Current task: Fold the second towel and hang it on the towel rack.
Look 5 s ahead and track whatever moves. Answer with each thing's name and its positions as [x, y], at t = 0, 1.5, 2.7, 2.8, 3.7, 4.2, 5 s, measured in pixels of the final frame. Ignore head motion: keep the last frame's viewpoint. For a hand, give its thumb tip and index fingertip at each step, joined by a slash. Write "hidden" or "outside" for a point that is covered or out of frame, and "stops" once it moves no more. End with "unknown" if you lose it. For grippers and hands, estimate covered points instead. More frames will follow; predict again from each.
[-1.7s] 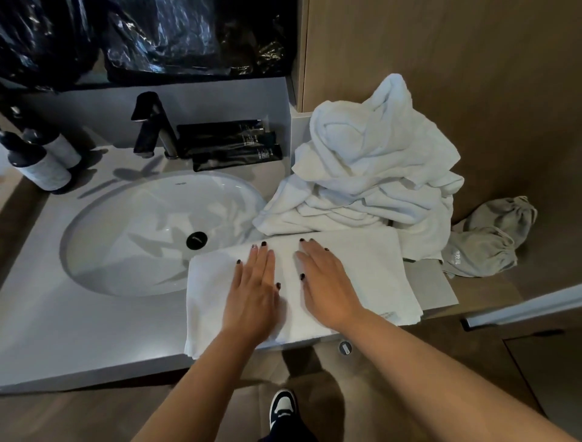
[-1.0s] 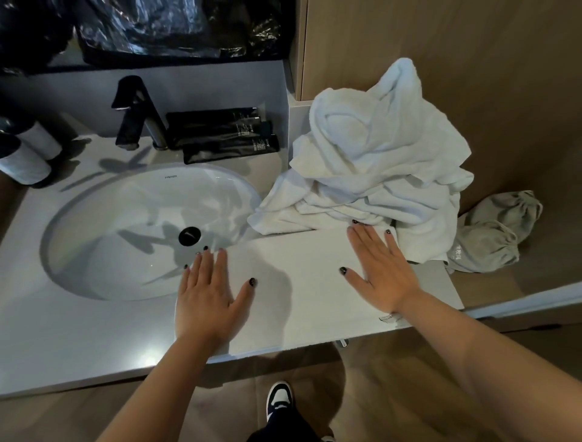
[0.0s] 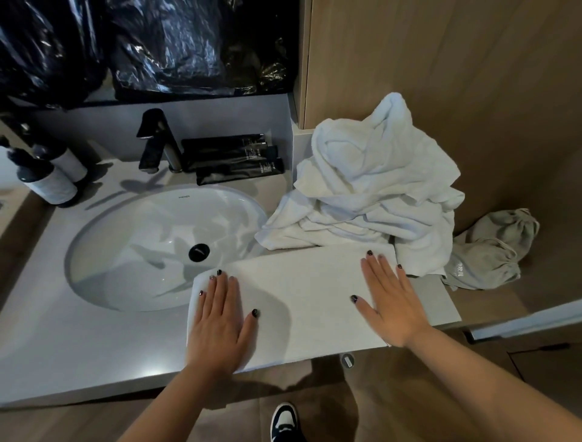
white hand towel: [300, 305] [296, 308] [297, 312] [299, 312] [300, 313] [291, 296] [297, 320]
left hand: [254, 311]/[229, 275] [199, 273]/[197, 289] [258, 295]/[253, 268] [258, 296]/[252, 269] [227, 278]/[219, 276] [197, 270]/[208, 257] [198, 349]/[202, 327]
right hand: [358, 295]/[366, 256] [407, 282]/[405, 300] [298, 292]/[290, 268] [306, 288]/[305, 259] [348, 267]/[343, 252] [372, 246]/[365, 237] [410, 336]/[411, 310]

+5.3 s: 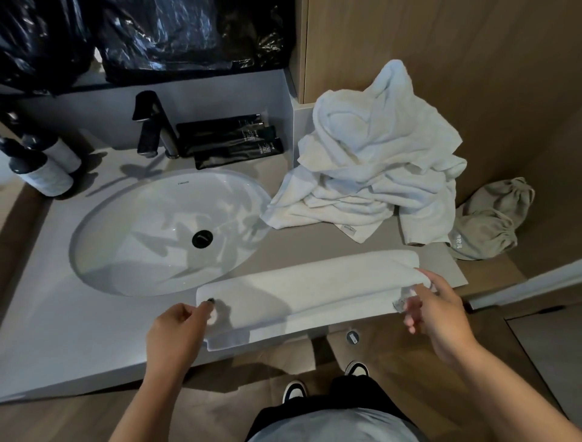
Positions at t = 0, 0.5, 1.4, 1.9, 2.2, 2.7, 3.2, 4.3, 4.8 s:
white hand towel: [311, 296] [314, 296] [316, 284] [321, 285] [323, 281] [309, 292] [307, 294] [300, 299] [308, 296]
left hand: [210, 298]/[209, 318] [220, 303]/[220, 309] [228, 295]/[220, 302] [250, 304]/[274, 250] [274, 282]/[275, 262] [262, 266]/[255, 270] [268, 271]/[260, 271] [247, 319]/[244, 271] [290, 285]/[288, 250]
right hand: [416, 283]/[412, 269] [416, 282]/[426, 275] [414, 280]/[427, 273] [389, 267]/[387, 236] [295, 289]/[294, 267] [297, 260]/[306, 268] [295, 263]/[305, 269] [353, 282]/[353, 243] [362, 277]/[372, 237]

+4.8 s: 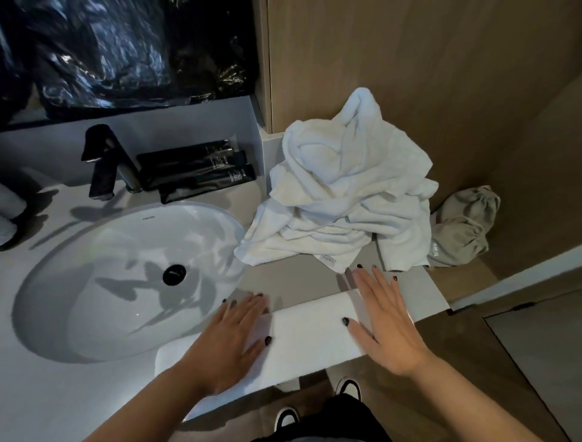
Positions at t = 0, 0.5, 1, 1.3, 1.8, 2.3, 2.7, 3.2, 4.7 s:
white hand towel: [291, 344] [297, 351] [430, 409] outside hidden hidden hidden hidden hidden
left hand: [270, 338]/[267, 292] [340, 321]/[327, 301] [444, 361]/[426, 345] outside unknown
right hand: [346, 317]/[353, 270] [370, 334]/[391, 334] [471, 343]/[473, 320] outside unknown

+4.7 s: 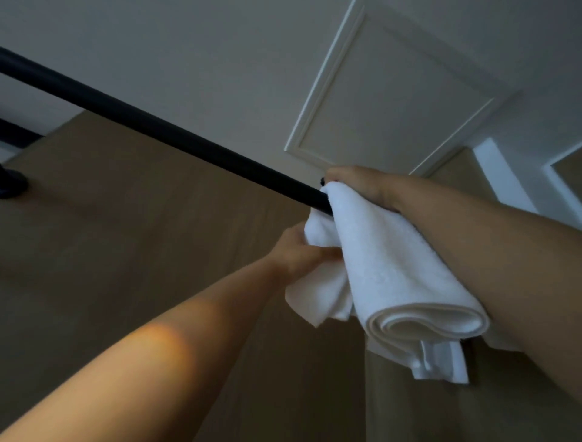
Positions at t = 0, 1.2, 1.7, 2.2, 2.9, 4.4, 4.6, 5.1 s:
white hand towel: [373, 264] [357, 226] [359, 231] [352, 244] [345, 250] [397, 266] [399, 271] [383, 291]
left hand: [346, 245]/[332, 228] [309, 297]/[316, 310] [352, 292]/[348, 288] [359, 325]/[359, 326] [350, 278]/[348, 289] [412, 272]/[381, 286] [411, 258]/[380, 294] [342, 331]/[274, 329]
right hand: [323, 183]/[338, 189] [437, 223]/[445, 203] [414, 230]/[411, 202] [373, 313]/[356, 269] [367, 243]/[374, 245] [446, 324]/[433, 331] [459, 348]/[438, 359] outside/[430, 428]

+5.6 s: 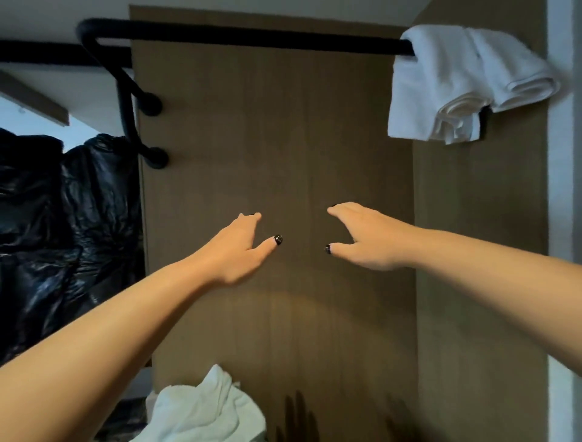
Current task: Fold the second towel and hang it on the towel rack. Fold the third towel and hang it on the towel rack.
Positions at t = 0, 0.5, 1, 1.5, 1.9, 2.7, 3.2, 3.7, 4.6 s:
white hand towel: [202, 410] [202, 410] [202, 410] [202, 410] [194, 414] [148, 399] [174, 438] outside outside
left hand: [277, 235]/[258, 208] [160, 307]/[155, 272] [172, 354]/[168, 329] [184, 407]/[167, 394] [179, 410]/[176, 404] [127, 352]/[133, 350] [149, 388]/[165, 392] [148, 391]/[150, 388] [84, 428]/[92, 427]
right hand: [326, 243]/[327, 203] [206, 318]/[222, 278] [212, 370]/[220, 336] [213, 384]/[216, 362] [211, 412]/[222, 385] [196, 347]/[193, 339] [223, 377]/[226, 362] [192, 377]/[182, 393] [189, 387]/[208, 382]

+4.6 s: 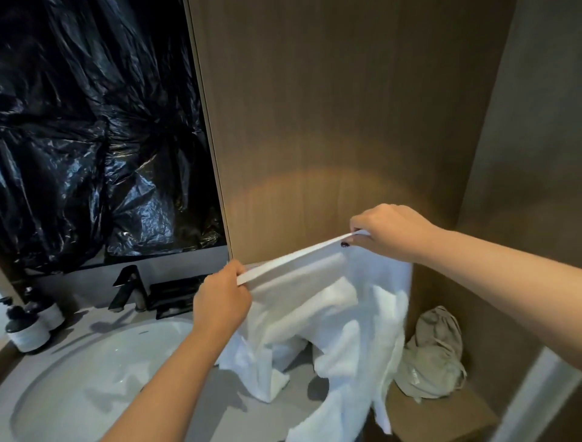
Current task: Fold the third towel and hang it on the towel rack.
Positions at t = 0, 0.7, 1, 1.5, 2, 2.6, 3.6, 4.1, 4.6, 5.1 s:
white hand towel: [336, 319] [329, 330] [311, 334] [388, 414] outside outside outside outside outside [306, 431]
left hand: [231, 284]/[243, 282] [317, 252]/[314, 250] [307, 276]/[297, 273] [314, 378]/[309, 390] [329, 366]/[320, 373] [297, 431]/outside outside [340, 393]/[341, 415] [203, 357]/[205, 381] [277, 335]/[281, 346]
right hand: [343, 239]/[355, 235] [327, 274]/[322, 250] [331, 241]/[333, 255] [421, 330]/[443, 346] outside outside [529, 423]/outside [379, 391]/[411, 432] [337, 343]/[361, 375] [288, 314]/[309, 346]

